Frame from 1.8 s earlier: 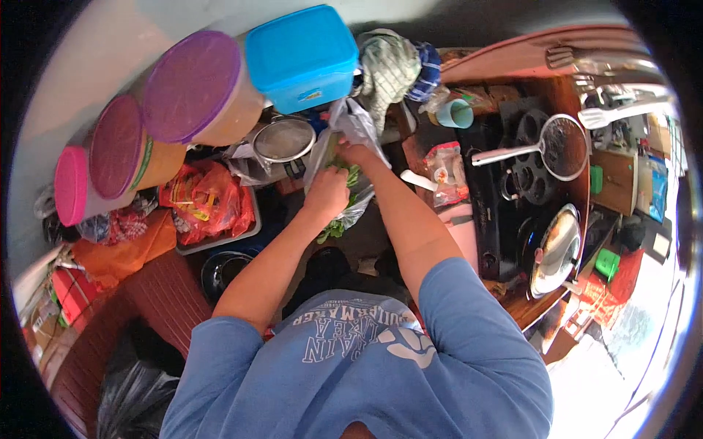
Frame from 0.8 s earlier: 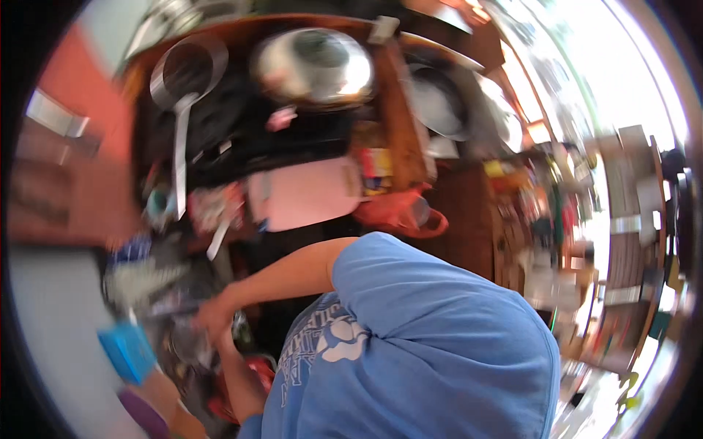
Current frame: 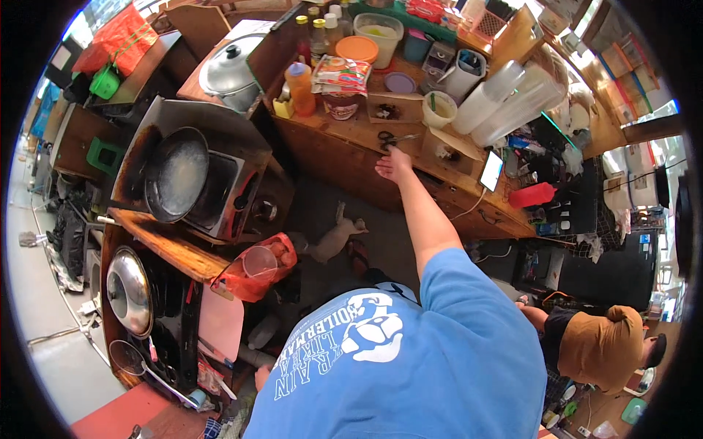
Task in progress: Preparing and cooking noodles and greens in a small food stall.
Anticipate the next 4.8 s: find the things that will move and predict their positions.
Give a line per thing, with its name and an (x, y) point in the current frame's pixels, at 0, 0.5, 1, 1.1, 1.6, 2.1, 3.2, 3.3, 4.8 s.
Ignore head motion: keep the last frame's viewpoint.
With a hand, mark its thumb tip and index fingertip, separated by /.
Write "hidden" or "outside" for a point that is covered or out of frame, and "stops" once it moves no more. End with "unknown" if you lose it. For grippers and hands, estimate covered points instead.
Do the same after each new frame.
clear plastic bag of greens: (258, 435) (258, 435) (258, 435) (258, 435) (258, 435) (259, 408) (266, 379) (267, 379) (255, 396)
black-handled scissors: (393, 139) (379, 168) (249, 296) (240, 323) (278, 426) (308, 415) (270, 416) (270, 416) (258, 405)
left hand: (273, 366)/(268, 363) (290, 328)/(283, 321) (275, 301)/(249, 290) (261, 322)/(237, 317) (284, 419)/(278, 421) (317, 415)/(314, 417) (266, 416)/(270, 411) (266, 416)/(270, 411) (249, 401)/(253, 401)
right hand: (387, 145)/(381, 158) (384, 170)/(380, 174) (281, 288)/(280, 286) (267, 318)/(265, 315) (275, 416)/(274, 411) (266, 414)/(264, 410) (280, 373)/(279, 369) (279, 373)/(277, 369) (261, 387)/(256, 381)

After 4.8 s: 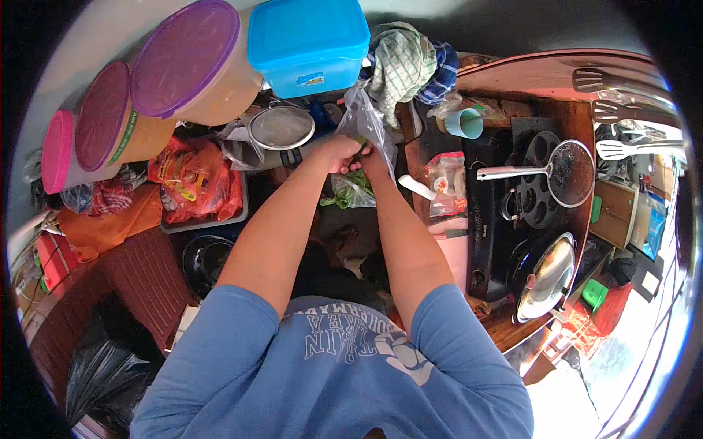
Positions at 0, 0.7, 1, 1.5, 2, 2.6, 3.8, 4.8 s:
clear plastic bag of greens: (360, 143) (342, 147) (338, 144) (348, 142) (350, 123) stops
black-handled scissors: (356, 156) (344, 160) (337, 157) (325, 179) (299, 192) (323, 183) (471, 314) (471, 314)
bunch of leafy green stalks: hidden hidden (335, 178) (339, 160) (336, 162) (398, 225) (507, 373) (505, 394)
left hand: (372, 151)/(365, 154) (346, 161)/(341, 168) (331, 169)/(320, 176) (325, 186)/(324, 187) (289, 208)/(294, 191) (306, 203)/(310, 181) (515, 375)/(521, 368) (569, 377)/(577, 366)
right hand: (354, 150)/(364, 145) (341, 160)/(357, 155) (334, 145)/(341, 149) (356, 127)/(350, 130) (350, 118)/(341, 117) (390, 251)/(380, 236) (518, 379)/(526, 364) (513, 381)/(513, 370)

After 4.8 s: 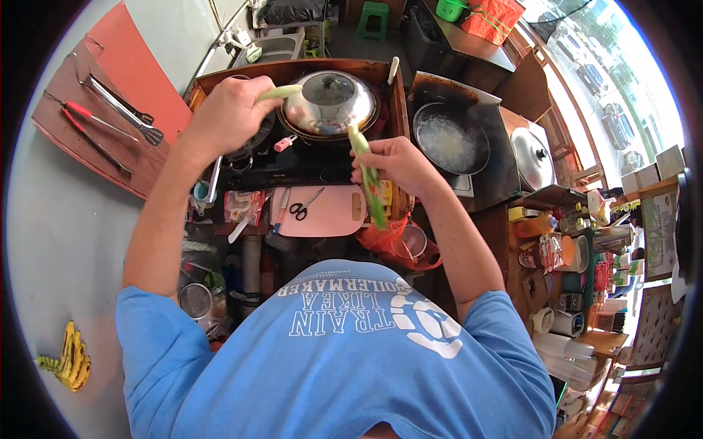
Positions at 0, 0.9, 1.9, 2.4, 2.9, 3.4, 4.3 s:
bunch of leafy green stalks: (366, 170) (361, 171) (318, 168) (344, 179) (377, 188) (347, 181) (321, 198)
left hand: (284, 103)/(269, 101) (298, 147)/(296, 150) (322, 164)/(320, 167) (333, 174)/(340, 169) (324, 140)/(314, 138) (362, 188)/(351, 182) (320, 201)/(319, 200)
right hand: (359, 158)/(353, 158) (360, 169)/(353, 163) (341, 172)/(338, 160) (355, 177)/(342, 190) (381, 175)/(359, 190) (371, 157)/(342, 153) (346, 207)/(346, 213)

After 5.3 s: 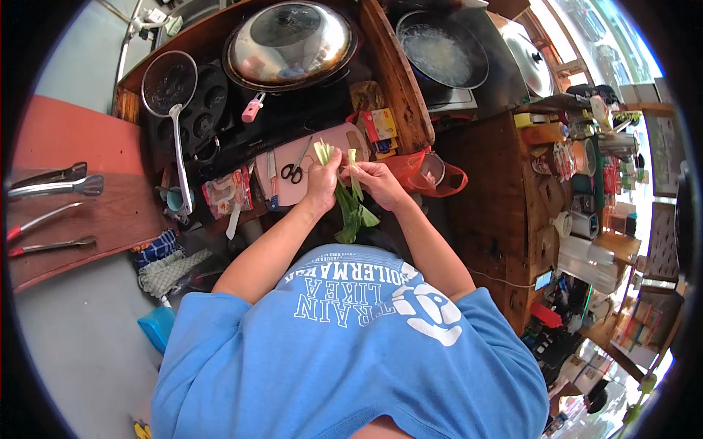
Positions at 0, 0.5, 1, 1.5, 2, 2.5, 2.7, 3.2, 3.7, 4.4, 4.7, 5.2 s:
black-handled scissors: (297, 167) (297, 167) (297, 167) (297, 167) (297, 167) (297, 167) (297, 167) (297, 167) (296, 168) (518, 161) (518, 146) (522, 148)
bunch of leafy green stalks: (345, 192) (360, 190) (376, 208) (423, 230) (481, 251) (452, 232) (410, 216) (383, 213) (416, 223) (502, 264) (497, 284) (503, 269)
blue-handled kitchen knife: (272, 179) (272, 179) (272, 179) (272, 179) (272, 179) (272, 179) (267, 173) (293, 172) (303, 174) (515, 155) (509, 160) (498, 170)
left hand: (336, 147)/(345, 157) (345, 153)/(361, 160) (317, 173)/(312, 170) (366, 184)/(361, 180) (439, 183)/(436, 178) (291, 188)/(287, 181) (274, 188)/(267, 183) (280, 206)/(273, 202) (293, 185)/(287, 185) (503, 164)/(499, 160) (510, 148)/(507, 143) (515, 150)/(512, 140)
right hand: (354, 165)/(344, 174) (361, 184)/(355, 194) (366, 188)/(359, 194) (419, 234)/(413, 236) (478, 252)/(471, 254) (448, 240)/(443, 242) (405, 226)/(402, 227) (374, 221)/(372, 222) (411, 237)/(406, 235) (497, 273)/(493, 271) (493, 290)/(488, 288) (497, 275)/(494, 272)

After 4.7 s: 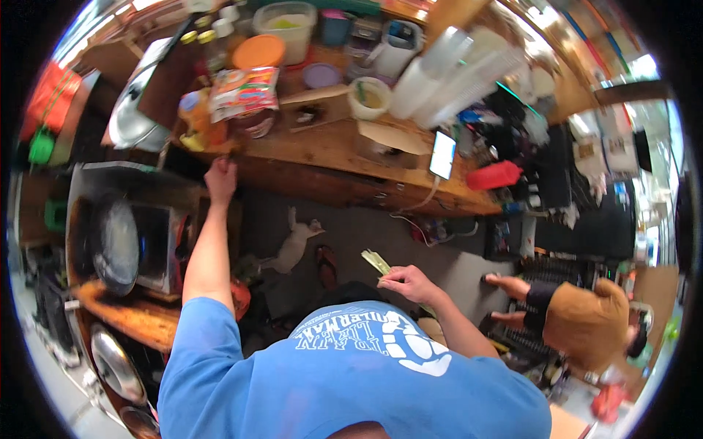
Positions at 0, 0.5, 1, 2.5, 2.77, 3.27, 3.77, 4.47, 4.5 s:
bunch of leafy green stalks: (383, 269) (366, 255) (272, 298) (222, 368) (220, 366) (238, 364) (260, 329) (291, 285) (291, 284)
blue-handled kitchen knife: (218, 210) (216, 253) (217, 298) (222, 387) (219, 388) (208, 369) (207, 368) (202, 380) (201, 379)
left hand: (232, 161)/(227, 161) (232, 160)/(223, 155) (229, 314)/(217, 303) (235, 388)/(220, 382) (234, 390)/(220, 384) (218, 376)/(211, 369) (218, 377)/(215, 377) (214, 381)/(217, 385) (213, 380)/(216, 385)
right hand: (384, 284)/(380, 284) (365, 274)/(362, 272) (286, 313)/(283, 310) (234, 376)/(234, 373) (231, 375)/(231, 371) (250, 375)/(249, 372) (274, 345)/(271, 341) (302, 300)/(299, 297) (303, 299)/(300, 295)

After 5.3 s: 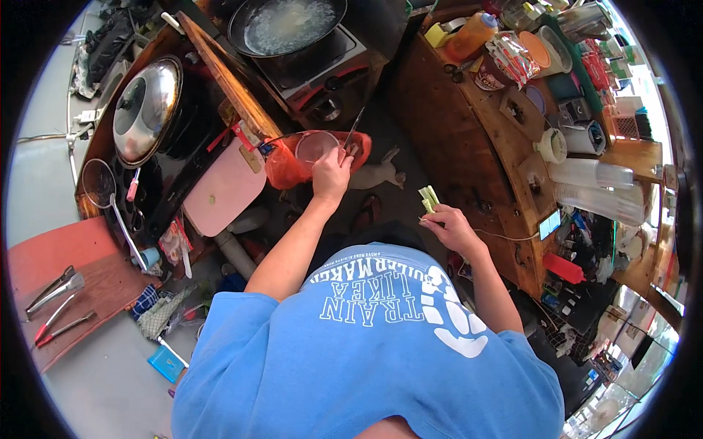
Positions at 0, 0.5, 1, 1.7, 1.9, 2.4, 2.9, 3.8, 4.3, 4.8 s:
bunch of leafy green stalks: (434, 207) (424, 203) (423, 201) (447, 199) (432, 192) (250, 199) (231, 214) (253, 201) (311, 209) (428, 218)
blue-handled kitchen knife: (350, 134) (207, 199) (213, 195) (355, 130) (359, 138) (203, 191) (188, 212) (201, 223) (225, 206) (362, 139)
left hand: (352, 156)/(343, 155) (218, 207)/(213, 211) (220, 203)/(217, 208) (355, 153)/(345, 152) (369, 168)/(363, 160) (230, 211)/(231, 201) (207, 223)/(204, 222) (222, 229)/(219, 223) (227, 223)/(223, 221) (356, 161)/(346, 157)
right hand: (426, 224)/(424, 220) (414, 218)/(414, 213) (416, 217)/(416, 213) (437, 217)/(436, 211) (424, 218)/(422, 211) (263, 227)/(258, 223) (230, 230)/(229, 228) (241, 211)/(247, 208) (304, 227)/(308, 223) (413, 227)/(414, 222)

